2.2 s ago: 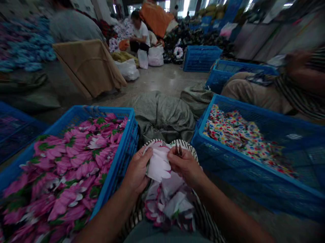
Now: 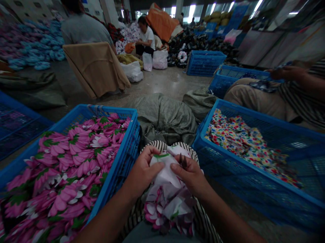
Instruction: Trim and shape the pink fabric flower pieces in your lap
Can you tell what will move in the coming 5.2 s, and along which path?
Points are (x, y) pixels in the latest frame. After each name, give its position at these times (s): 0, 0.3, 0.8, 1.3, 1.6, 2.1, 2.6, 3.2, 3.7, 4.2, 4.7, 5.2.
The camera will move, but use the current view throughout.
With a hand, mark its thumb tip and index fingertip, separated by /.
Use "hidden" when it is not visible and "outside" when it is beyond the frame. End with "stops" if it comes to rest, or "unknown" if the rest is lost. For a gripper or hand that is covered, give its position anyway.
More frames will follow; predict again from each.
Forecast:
small dark thread snips: (183, 161) (181, 158) (176, 165) (176, 166) (176, 169) (176, 168) (179, 164) (182, 160) (186, 158) (189, 155) (178, 157) (177, 157)
pink and white fabric flower piece: (165, 169) (165, 172) (169, 179) (167, 180) (168, 182) (167, 183) (164, 174) (168, 172) (169, 175) (167, 166) stops
left hand: (164, 161)/(161, 157) (165, 158)/(165, 160) (174, 169)/(175, 173) (173, 171)/(176, 175) (175, 173)/(177, 176) (176, 173)/(178, 178) (164, 155)/(160, 155) (164, 155)/(162, 152) (166, 156)/(163, 154) (164, 151)/(164, 151) (160, 149)/(157, 150) (158, 151)/(158, 153)
right hand: (171, 166)/(170, 166) (181, 159)/(175, 165) (179, 166)/(175, 177) (180, 167)/(179, 179) (178, 169)/(179, 181) (178, 167)/(183, 180) (189, 165)/(180, 170) (181, 165)/(174, 160) (187, 158)/(180, 159) (183, 155)/(177, 158) (179, 153)/(176, 166) (178, 153)/(174, 166)

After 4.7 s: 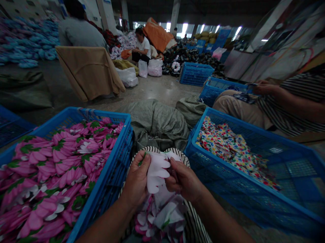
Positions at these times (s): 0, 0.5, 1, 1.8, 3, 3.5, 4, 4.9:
small dark thread snips: (170, 163) (169, 163) (168, 162) (173, 165) hidden (201, 159) (209, 164) (180, 164)
pink and white fabric flower piece: (157, 171) (157, 171) (157, 171) (155, 168) (155, 176) (93, 157) hidden hidden
pink and white fabric flower piece: hidden hidden hidden hidden hidden (186, 177) (194, 176) (163, 167)
left hand: (152, 154)/(150, 156) (151, 156)/(150, 159) (150, 157)/(150, 159) (152, 153)/(149, 155) (143, 154)/(148, 177) (96, 149)/(88, 150) (180, 210)/(182, 196) (158, 160)/(158, 167)
right hand: (171, 158)/(168, 172) (170, 158)/(166, 171) (170, 160)/(168, 174) (166, 167)/(162, 166) (170, 166)/(167, 174) (193, 157)/(191, 163) (197, 166)/(198, 168) (173, 165)/(169, 163)

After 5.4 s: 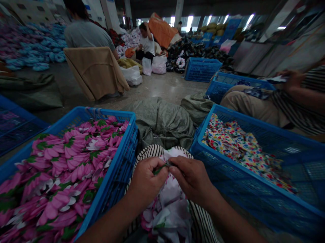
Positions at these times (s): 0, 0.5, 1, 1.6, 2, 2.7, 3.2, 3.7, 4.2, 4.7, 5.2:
small dark thread snips: (169, 163) (176, 160) (182, 156) (186, 153) (183, 155) (185, 157) (193, 157) (201, 156) (203, 163) (201, 158) (195, 160)
pink and white fabric flower piece: (169, 177) (165, 176) (161, 175) (168, 169) (172, 168) (171, 172) (171, 166) (102, 151) hidden hidden hidden
pink and white fabric flower piece: hidden hidden hidden hidden hidden hidden hidden hidden (182, 166) (178, 171) (168, 172)
left hand: (166, 167)/(165, 177) (168, 163)/(164, 169) (165, 160)/(165, 156) (162, 155)/(163, 154) (178, 174)/(170, 174) (168, 158)/(168, 158) (164, 154)/(165, 154) (100, 142)/(104, 151) (177, 179)/(175, 168) (169, 161)/(170, 162) (162, 156)/(162, 161)
right hand: (170, 170)/(167, 167) (189, 153)/(181, 156) (185, 154)/(173, 155) (177, 153)/(179, 155) (174, 154)/(174, 163) (172, 158)/(175, 159) (182, 158)/(182, 165) (192, 156)/(194, 163) (190, 163)/(194, 167) (189, 159)/(191, 165) (191, 157)/(190, 161)

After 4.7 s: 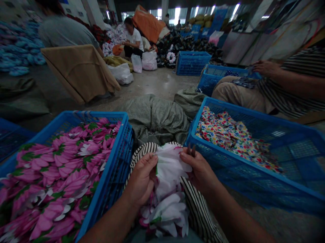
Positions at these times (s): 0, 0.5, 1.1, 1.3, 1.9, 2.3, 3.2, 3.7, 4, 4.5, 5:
small dark thread snips: (191, 151) (186, 154) (180, 158) (180, 162) (170, 167) (170, 166) (182, 156) (177, 166) (171, 166) (174, 165) (178, 164)
pink and white fabric flower piece: (170, 167) (159, 169) (161, 173) (159, 174) (161, 180) (163, 180) (167, 168) (162, 175) (161, 180) (164, 178) (164, 177)
left hand: (160, 158)/(162, 159) (153, 153)/(153, 158) (161, 165)/(160, 164) (158, 165)/(157, 172) (162, 168)/(162, 176) (163, 170)/(164, 178) (159, 160)/(156, 152) (160, 160)/(165, 157) (164, 164)/(169, 163) (162, 166)/(162, 171) (165, 164)/(165, 162)
right hand: (180, 153)/(183, 159) (182, 152)/(182, 155) (168, 156)/(171, 162) (173, 163)/(174, 169) (168, 173)/(165, 176) (173, 167)/(170, 175) (171, 160)/(172, 154) (170, 174)/(169, 166) (167, 173)/(165, 167) (179, 156)/(174, 165) (167, 166)/(170, 171)

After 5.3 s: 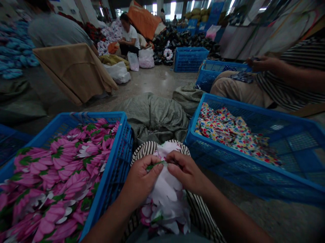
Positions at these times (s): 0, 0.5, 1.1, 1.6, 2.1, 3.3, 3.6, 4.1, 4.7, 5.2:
small dark thread snips: (172, 162) (173, 162) (171, 162) (173, 166) (176, 170) (171, 165) (173, 161) (172, 167) (176, 164) (175, 167)
pink and white fabric flower piece: (165, 181) (157, 181) (158, 184) (159, 186) (158, 176) (160, 165) (164, 171) stops
left hand: (165, 165)/(164, 169) (161, 159)/(158, 162) (151, 152)/(160, 157) (163, 162)/(160, 165) unknown
right hand: (167, 166)/(168, 169) (174, 164)/(169, 164) (172, 165)/(167, 166) (178, 161)/(172, 162) (177, 173)/(171, 175) (157, 170)/(159, 168) (159, 171)/(160, 168) (161, 176)/(161, 177) (164, 170)/(163, 169) (174, 162)/(171, 168)

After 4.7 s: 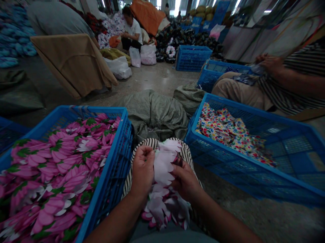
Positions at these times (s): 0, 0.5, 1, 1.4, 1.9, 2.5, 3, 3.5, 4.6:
small dark thread snips: (179, 161) (178, 164) (183, 160) (179, 164) (186, 157) hidden hidden hidden (193, 144)
pink and white fabric flower piece: (164, 167) (165, 167) (168, 166) (163, 163) (169, 170) (162, 149) (153, 147) (147, 147) hidden
left hand: (155, 151)/(152, 150) (155, 151)/(152, 150) (161, 156)/(162, 153) (163, 153)/(169, 153) (161, 151)/(168, 152) (138, 145)/(147, 152) (150, 145)/(153, 142) (126, 136)/(138, 137) unknown
right hand: (168, 167)/(166, 166) (177, 159)/(174, 164) (172, 162)/(171, 163) (171, 164)/(171, 171) (180, 160)/(179, 166) (173, 153)/(168, 161) (164, 142)/(163, 150) (152, 162)/(156, 170) (182, 152)/(182, 148)

